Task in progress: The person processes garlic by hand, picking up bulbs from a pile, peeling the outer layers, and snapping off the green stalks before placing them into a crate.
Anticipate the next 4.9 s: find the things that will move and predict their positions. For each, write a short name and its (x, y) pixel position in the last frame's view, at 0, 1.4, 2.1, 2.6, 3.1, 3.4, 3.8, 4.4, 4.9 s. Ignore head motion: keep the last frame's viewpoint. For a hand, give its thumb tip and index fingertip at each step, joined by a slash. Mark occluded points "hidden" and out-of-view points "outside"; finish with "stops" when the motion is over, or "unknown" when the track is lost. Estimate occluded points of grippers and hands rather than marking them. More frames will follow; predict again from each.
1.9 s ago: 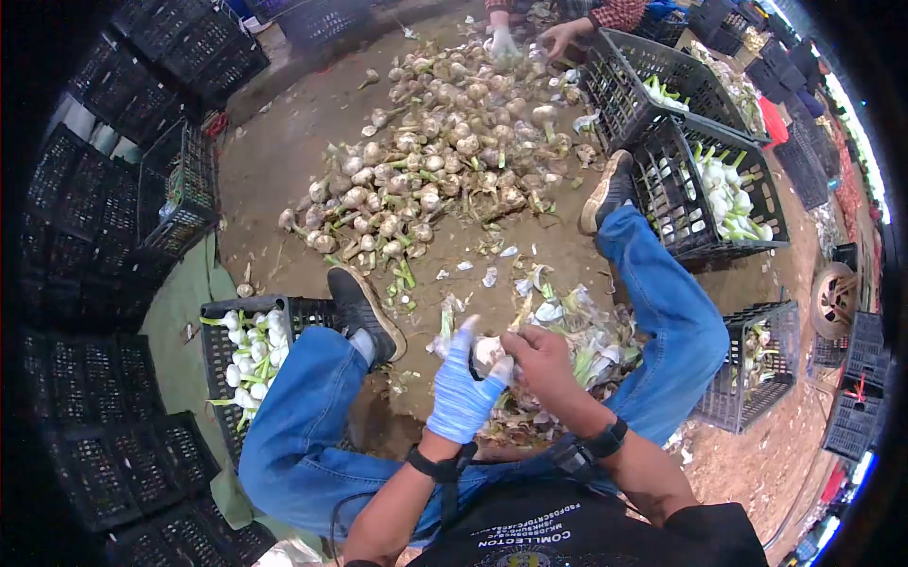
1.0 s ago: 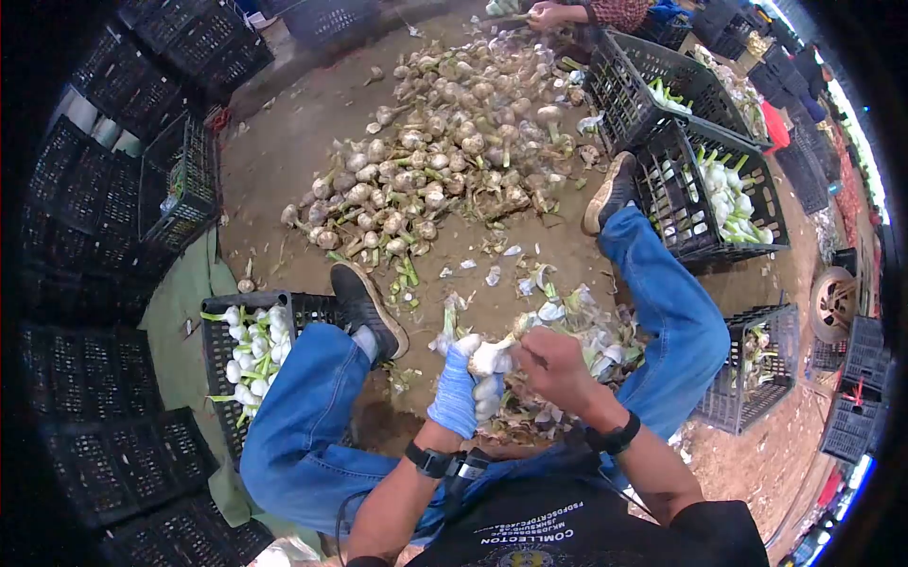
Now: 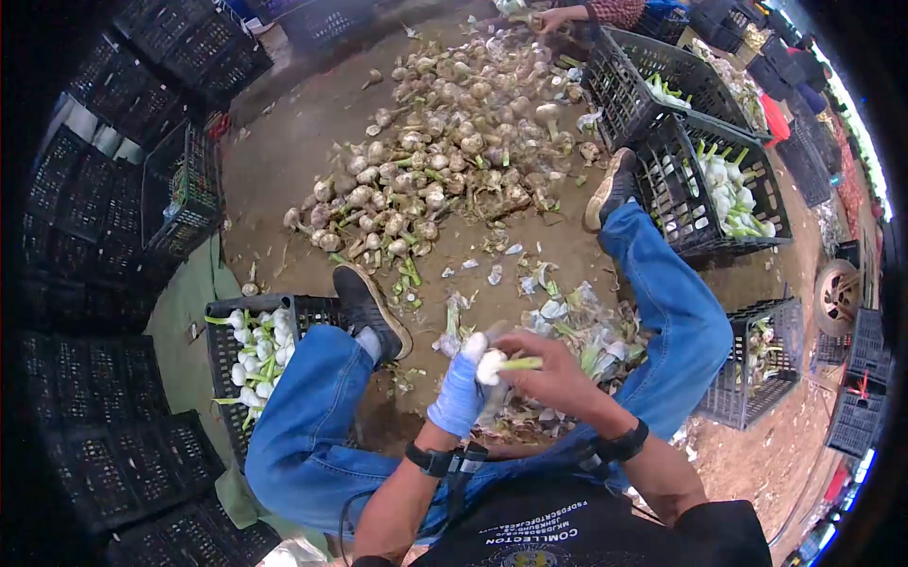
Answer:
garlic bulb with green stalk: (491, 367) (488, 347) (485, 355) (492, 356) (495, 360) (496, 363) (495, 363) (493, 370) (486, 379)
left hand: (473, 332)/(506, 330) (480, 347)/(479, 325) (479, 352)/(478, 329) (489, 361)/(497, 334) (490, 362)/(500, 335) (492, 365)/(502, 337) (482, 369)/(496, 334) (488, 369)/(498, 345) (485, 375)/(491, 351)
right hand: (503, 371)/(496, 345) (511, 352)/(509, 348) (526, 341)/(528, 335) (509, 358)/(513, 360) (510, 359)/(509, 359) (513, 358)/(511, 363) (510, 357)/(512, 367) (509, 360)/(505, 376) (501, 374)/(505, 398)

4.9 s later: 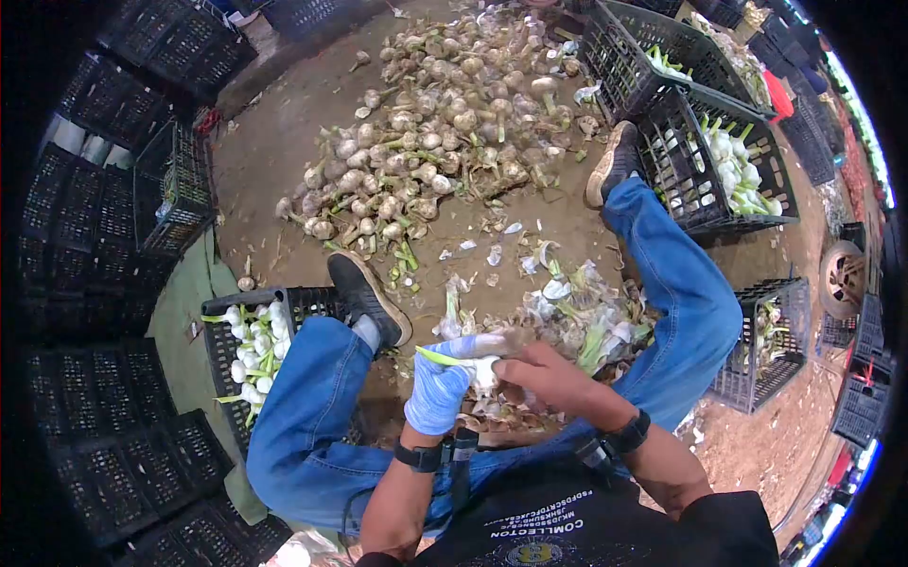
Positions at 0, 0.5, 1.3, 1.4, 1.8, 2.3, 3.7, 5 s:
garlic bulb with green stalk: (485, 371) (476, 362) (476, 349) (486, 351) (470, 343) (422, 327) hidden hidden
garlic bulb with green stalk: hidden hidden hidden hidden hidden hidden (469, 311) (493, 321)
left hand: (483, 369)/(490, 341) (467, 361)/(478, 335) (463, 346)/(471, 323) (476, 355)/(491, 332) (457, 335)/(464, 315) (394, 323)/(399, 302) (484, 325)/(460, 286) (472, 327)/(482, 306)
right hand: (501, 366)/(506, 390) (510, 359)/(516, 383) (508, 357)/(510, 359) (505, 355)/(515, 359) (510, 349)/(524, 358) (527, 358)/(532, 357) (536, 303)/(528, 279) (521, 315)/(519, 328)

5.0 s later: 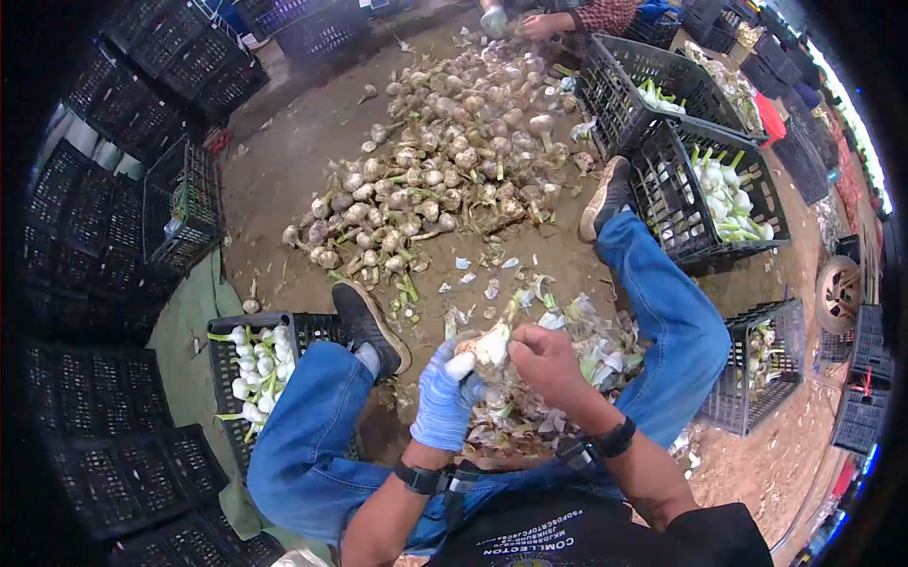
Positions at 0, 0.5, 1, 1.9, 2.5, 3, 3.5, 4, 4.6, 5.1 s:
garlic bulb with green stalk: (487, 350) (479, 355) (486, 364) (495, 357) (470, 365) (479, 369) (494, 379) (501, 371) (366, 342) (281, 337)
left hand: (468, 355)/(478, 336) (494, 365)/(467, 332) (457, 348)/(480, 349) (518, 390)/(477, 327) (441, 360)/(453, 336) (451, 355)/(471, 342) (480, 372)/(483, 342) (473, 363)/(490, 363) (330, 349)/(340, 330) (317, 337)/(342, 318)
right hand: (513, 345)/(511, 356) (507, 346)/(506, 356) (500, 359)/(522, 379) (501, 355)/(510, 359) (521, 358)/(531, 338) (494, 376)/(493, 367) (511, 360)/(515, 347) (518, 353)/(522, 352) (515, 359)/(513, 354) (411, 261)/(423, 251)

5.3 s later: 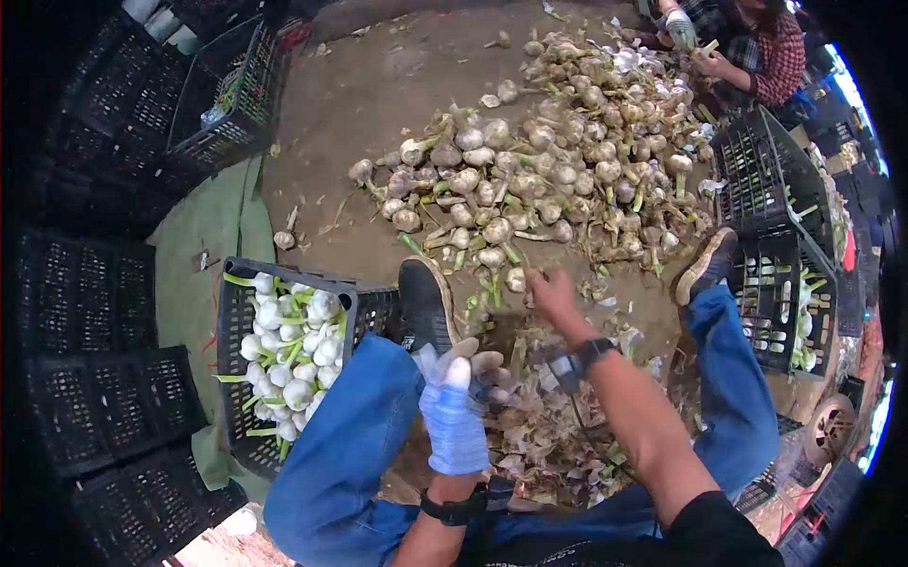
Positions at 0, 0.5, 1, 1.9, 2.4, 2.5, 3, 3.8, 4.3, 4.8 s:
garlic bulb with long thin stalk: (516, 279) (603, 429) (615, 450) (604, 447) (596, 440) (595, 437) (599, 439) (596, 454) (592, 465) (602, 467)
left hand: (453, 361)/(470, 344) (606, 446)/(599, 404) (612, 458)/(611, 433) (604, 452)/(592, 424) (601, 450)/(591, 423) (600, 446)/(587, 419) (585, 430)/(593, 422) (596, 443)/(599, 439) (578, 437)/(598, 471) (614, 477)/(611, 405)
right hand: (525, 272)/(536, 284) (637, 419)/(628, 433) (641, 446)/(645, 456) (635, 443)/(634, 456) (621, 433)/(620, 444) (623, 430)/(618, 442) (638, 444)/(629, 464) (620, 455)/(615, 465) (630, 454)/(628, 457) (647, 460)/(645, 432)

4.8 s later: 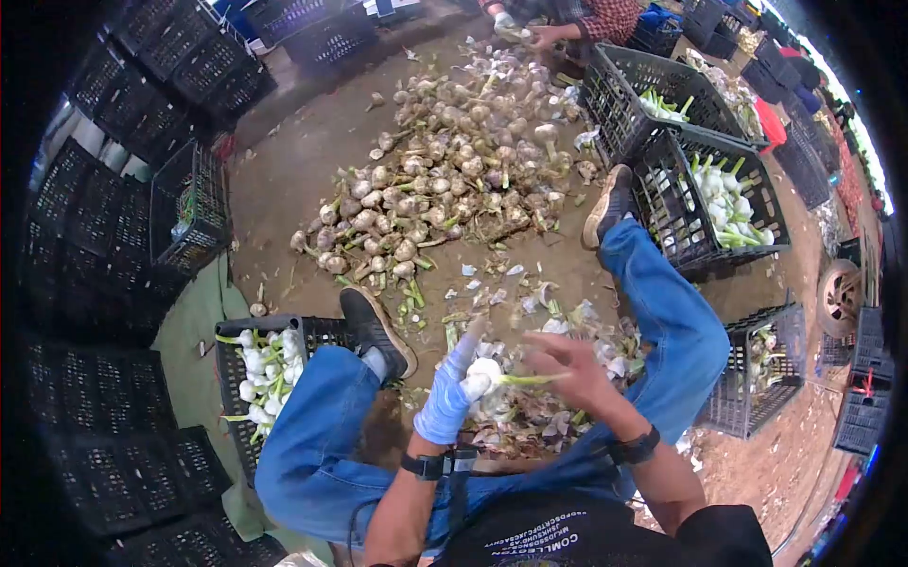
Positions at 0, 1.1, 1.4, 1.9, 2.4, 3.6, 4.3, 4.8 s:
garlic bulb with long thin stalk: (484, 376) (487, 383) (494, 353) (478, 369) (318, 354) hidden hidden hidden
garlic bulb with thick green stalk: (406, 251) (406, 251) (406, 251) (406, 251) (406, 251) (480, 341) (503, 363) (500, 361)
left hand: (487, 377)/(479, 326) (481, 370)/(480, 360) (488, 368)/(480, 343) (457, 361)/(482, 347) (299, 366)/(309, 340) (449, 338)/(468, 322) (516, 379)/(500, 343) (512, 374)/(493, 340)
right hand: (532, 362)/(524, 340) (504, 383)/(505, 377) (514, 359)/(521, 358) (531, 349)/(536, 350) (531, 368)/(527, 364) (502, 334)/(497, 320) (526, 343)/(525, 358) (520, 342)/(521, 357)

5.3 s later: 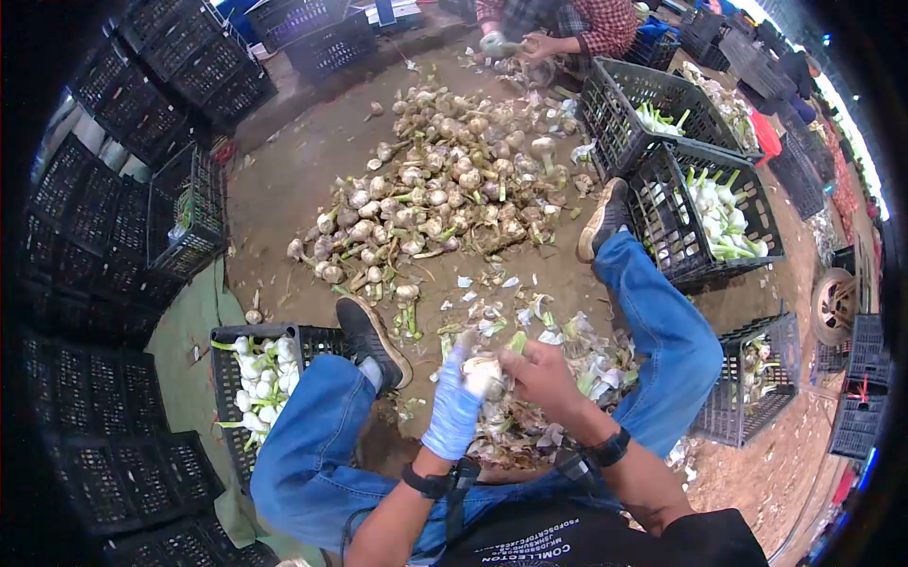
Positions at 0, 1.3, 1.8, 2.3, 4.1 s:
garlic bulb with thick green stalk: (482, 376) (486, 362) (459, 374) (471, 383) (663, 252)
left hand: (488, 371)/(482, 342) (497, 370)/(478, 346) (428, 364)/(450, 341) (468, 375)/(470, 355) (481, 372)/(497, 370)
right hand: (501, 356)/(498, 368) (495, 366)/(492, 357) (531, 369)/(539, 354) (488, 384)/(489, 376) (671, 254)/(642, 250)

